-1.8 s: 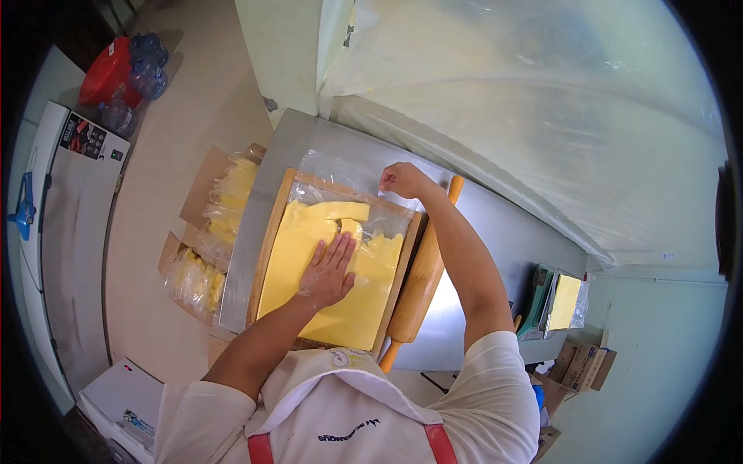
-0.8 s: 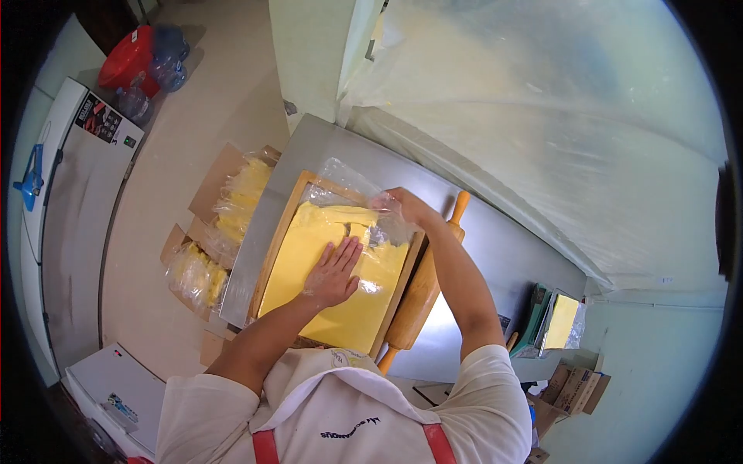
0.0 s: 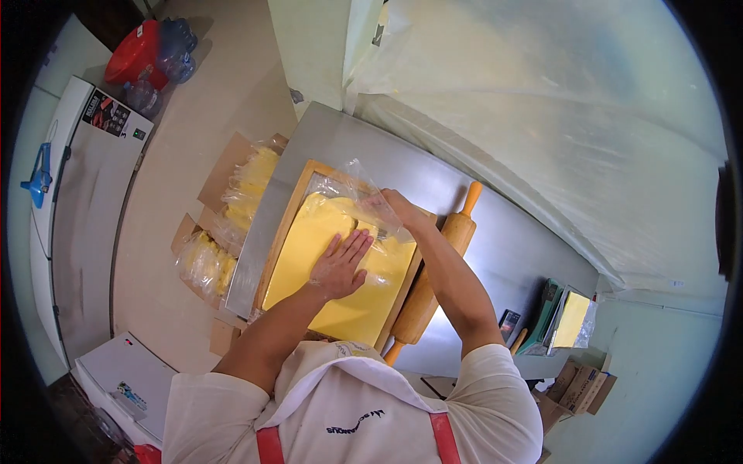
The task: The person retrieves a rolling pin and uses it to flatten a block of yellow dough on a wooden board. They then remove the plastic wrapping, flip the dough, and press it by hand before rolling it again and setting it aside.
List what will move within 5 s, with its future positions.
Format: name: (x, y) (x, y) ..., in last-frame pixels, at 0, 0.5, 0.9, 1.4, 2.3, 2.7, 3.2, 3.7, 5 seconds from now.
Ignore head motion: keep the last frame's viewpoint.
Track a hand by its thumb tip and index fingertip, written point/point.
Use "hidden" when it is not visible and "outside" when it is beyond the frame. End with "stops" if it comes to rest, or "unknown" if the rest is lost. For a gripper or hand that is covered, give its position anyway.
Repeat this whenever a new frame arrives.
clear plastic wrapping: (363, 200) (371, 189) (361, 200) (363, 200) (371, 192) (375, 191) (379, 184) stops
left hand: (364, 271)/(367, 238) (364, 274)/(368, 240) (365, 272)/(368, 237) (365, 274)/(368, 239) (366, 271)/(368, 237) (365, 272)/(368, 237) (356, 256)/(360, 223) (355, 189)/(353, 163) (365, 221)/(378, 209)
right hand: (362, 204)/(364, 205) (391, 176)/(386, 181) (384, 224)/(384, 222) (390, 222)/(386, 221) (399, 178)/(410, 181) (424, 206)/(426, 199) (423, 192)/(442, 176) (359, 190)/(386, 171) unknown

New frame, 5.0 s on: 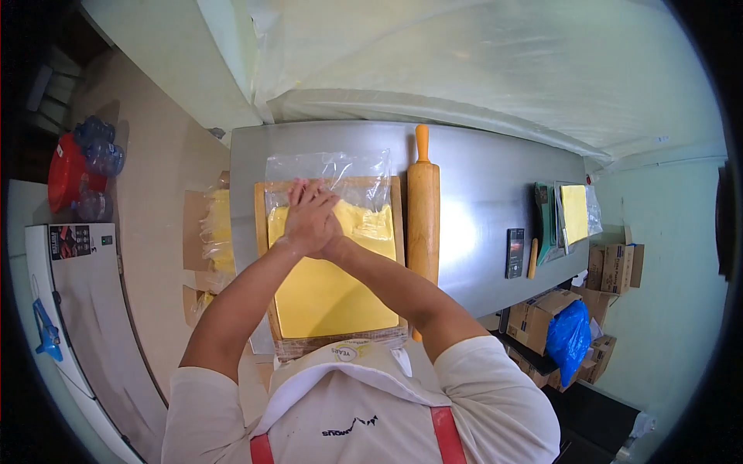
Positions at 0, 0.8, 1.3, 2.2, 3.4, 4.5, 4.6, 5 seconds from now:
left hand: (329, 216)/(336, 198) (356, 218)/(359, 198) (367, 229)/(367, 199) (322, 201)/(325, 193) (366, 204)/(366, 192) (378, 194)/(382, 195) (379, 193)/(385, 193) (382, 188)/(383, 190)

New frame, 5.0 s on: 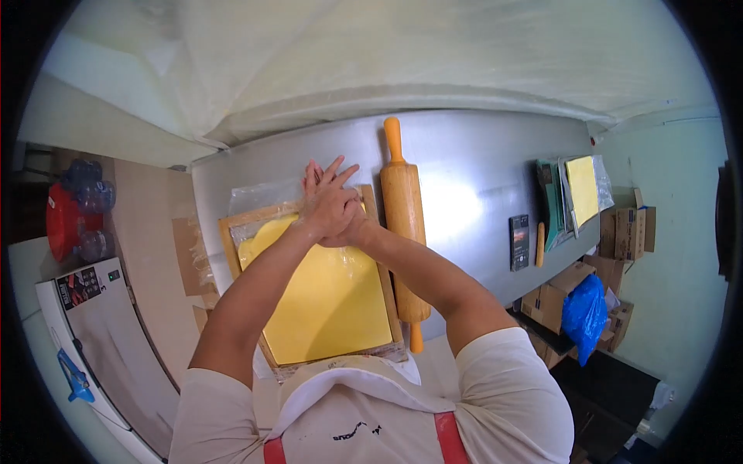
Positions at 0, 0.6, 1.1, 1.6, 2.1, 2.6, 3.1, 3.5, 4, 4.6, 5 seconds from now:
left hand: (352, 205)/(355, 205) (308, 214)/(314, 200) (329, 211)/(334, 205) (336, 201)/(332, 172) (347, 227)/(347, 201) (316, 281)/(295, 252) (336, 245)/(329, 202) (344, 230)/(337, 188) unknown
right hand: (307, 228)/(305, 178) (274, 238)/(265, 194) (289, 228)/(277, 184) (319, 218)/(318, 179) (348, 243)/(355, 212) (301, 249)/(303, 215) (293, 225)/(302, 188) (298, 205)/(300, 167) (279, 228)/(281, 189) (264, 195)/(268, 158) (251, 226)/(251, 188)

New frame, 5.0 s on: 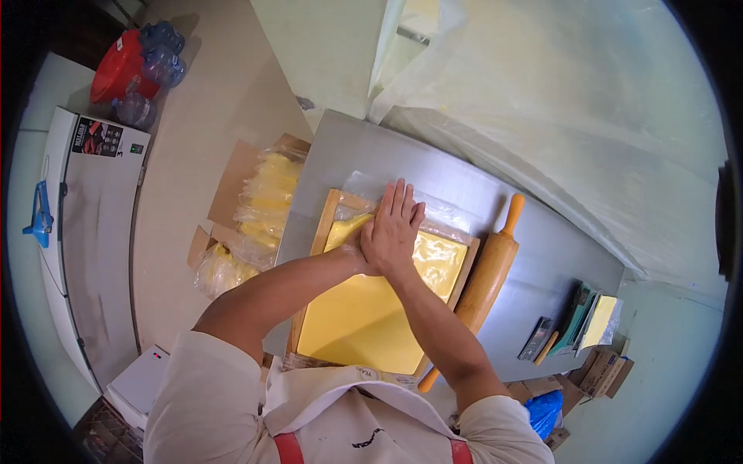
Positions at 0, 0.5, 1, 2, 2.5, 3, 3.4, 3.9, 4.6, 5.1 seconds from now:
right hand: (373, 218)/(395, 183) (374, 207)/(393, 176) (348, 228)/(370, 190) (346, 253)/(365, 220) (335, 251)/(340, 218) (351, 256)/(360, 224) (419, 269)/(430, 242) (384, 297)/(405, 272) (389, 315)/(419, 286) (415, 277)/(449, 250)

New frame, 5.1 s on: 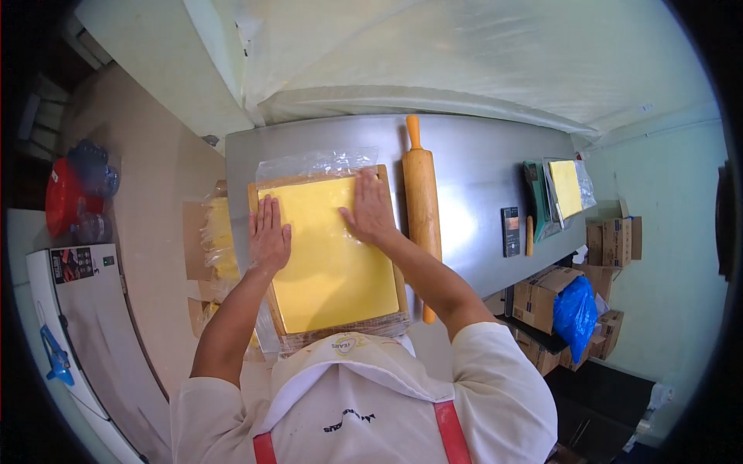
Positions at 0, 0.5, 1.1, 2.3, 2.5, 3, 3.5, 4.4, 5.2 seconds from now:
clear plastic wrapping: (317, 165) (317, 165) (313, 164) (328, 251) (329, 264) (316, 171) stops
left hand: (285, 227)/(272, 201) (279, 231)/(263, 205) (261, 185)/(267, 183) (285, 265)/(271, 244) (285, 279)/(264, 259) (324, 293)/(304, 265) (327, 292)/(315, 272) (327, 287)/(308, 261) (377, 241)/(372, 213)
right hand: (338, 215)/(355, 180) (337, 206)/(346, 166) (377, 167)/(373, 166) (383, 285)/(386, 260) (383, 298)/(394, 276) (349, 271)/(369, 242) (275, 246)/(283, 211) (319, 205)/(336, 177) (411, 301)/(422, 291)

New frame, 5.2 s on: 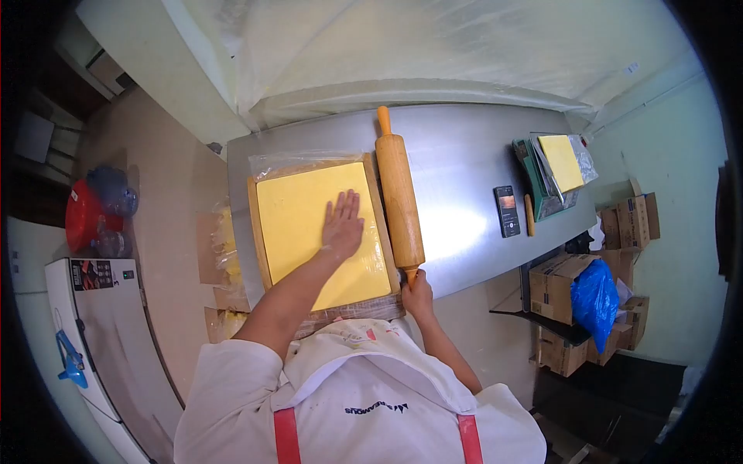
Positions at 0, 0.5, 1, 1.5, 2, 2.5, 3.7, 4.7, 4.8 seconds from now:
wooden rolling pin: (399, 202) (380, 243) (332, 318) (323, 277) (334, 320) (313, 242) (313, 236) (380, 243) (356, 268)
left hand: (361, 220)/(354, 194) (278, 290)/(258, 270) (256, 332)/(251, 332) (239, 283)/(235, 285) (260, 337)/(254, 335) (238, 256)/(233, 257) (235, 248)/(233, 245) (321, 168)/(319, 167) (294, 195)/(293, 193)
right hand: (404, 283)/(415, 273) (418, 311)/(424, 302) (402, 285)/(410, 289) (396, 225)/(404, 234) (408, 277)/(416, 288) (388, 196)/(396, 205) (396, 199)/(402, 206) (453, 276)/(451, 290) (432, 304)/(431, 318)

